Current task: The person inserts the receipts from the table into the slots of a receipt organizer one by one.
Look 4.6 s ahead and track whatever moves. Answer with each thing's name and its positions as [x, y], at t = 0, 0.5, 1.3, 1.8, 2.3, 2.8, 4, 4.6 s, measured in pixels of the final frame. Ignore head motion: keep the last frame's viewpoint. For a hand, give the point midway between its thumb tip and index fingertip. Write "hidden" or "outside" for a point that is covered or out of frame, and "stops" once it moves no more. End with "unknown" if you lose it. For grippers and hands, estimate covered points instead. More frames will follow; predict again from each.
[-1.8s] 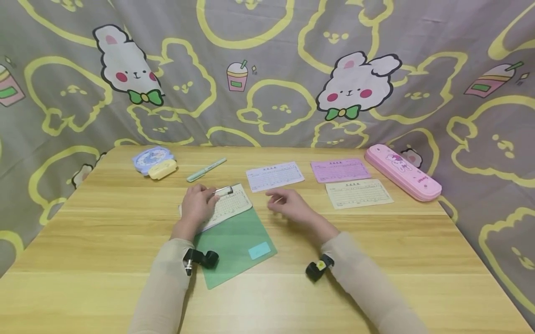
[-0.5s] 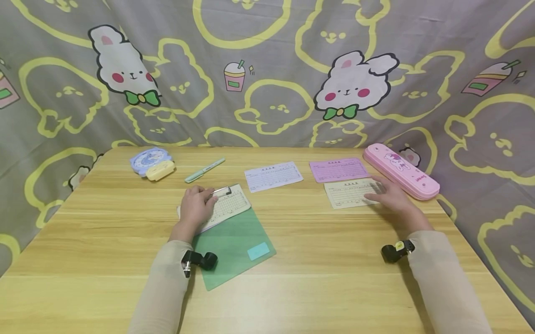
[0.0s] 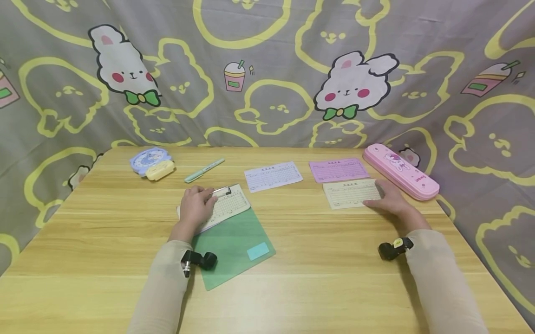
pale yellow receipt: [354, 194] [351, 196] [350, 198] [352, 198] [353, 198] [351, 199] [311, 193] [270, 205]
right hand: [373, 192] [370, 194] [371, 193] [371, 196] [377, 192] [381, 196] [340, 191] [296, 194]

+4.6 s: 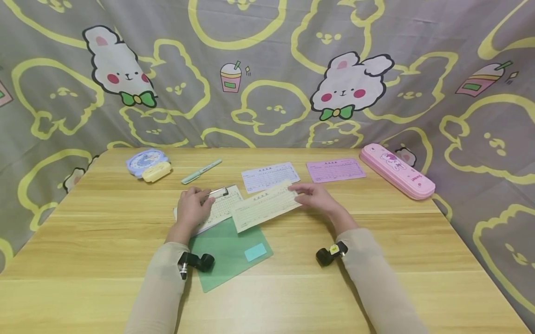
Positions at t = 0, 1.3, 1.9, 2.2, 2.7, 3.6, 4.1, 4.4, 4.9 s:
pale yellow receipt: [267, 206] [222, 217] [218, 213] [218, 212] stops
right hand: [293, 195] [245, 204] [240, 205] [240, 204] [239, 201] [237, 198] [237, 198] [239, 200] [247, 205]

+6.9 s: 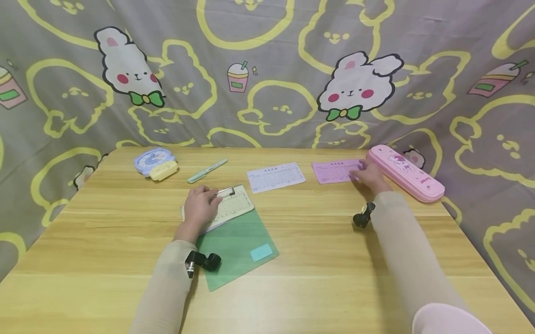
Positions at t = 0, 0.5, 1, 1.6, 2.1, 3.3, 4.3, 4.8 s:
pink receipt: [341, 171] [339, 172] [340, 177] [338, 178] [338, 181] [344, 185] [345, 174] [321, 170]
right hand: [359, 166] [352, 169] [355, 173] [356, 174] [356, 176] [364, 181] [377, 173] [352, 168]

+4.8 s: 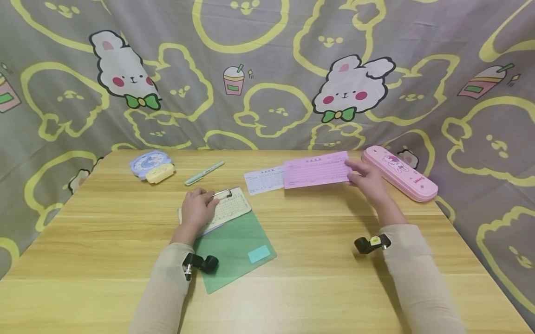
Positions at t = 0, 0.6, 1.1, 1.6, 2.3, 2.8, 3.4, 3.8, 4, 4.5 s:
pink receipt: [317, 171] [274, 193] [255, 209] [239, 219] [226, 219] [221, 217] [221, 216] stops
right hand: [348, 169] [303, 187] [282, 196] [265, 202] [251, 204] [245, 206] [243, 206] [242, 204] stops

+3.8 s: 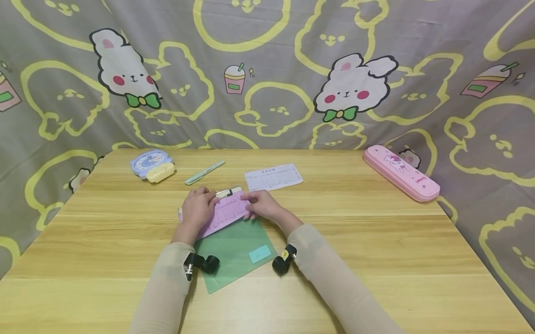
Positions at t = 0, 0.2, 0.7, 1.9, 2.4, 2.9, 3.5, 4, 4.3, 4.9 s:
right hand: [243, 204] [242, 203] [241, 202] [240, 201] [249, 200] [278, 182] [289, 169] unknown

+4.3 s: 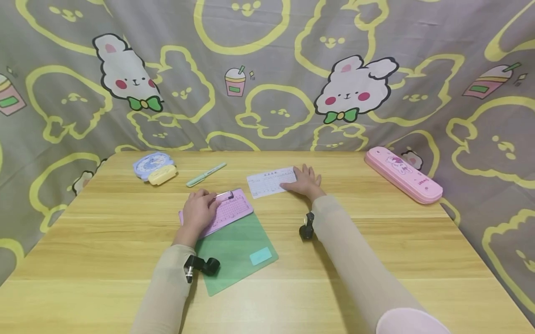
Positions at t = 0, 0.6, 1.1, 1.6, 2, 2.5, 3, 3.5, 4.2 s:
pale blue receipt: [275, 182] [275, 184] [276, 185] [275, 187] [275, 187] [274, 187] [278, 185] [282, 177] [258, 204]

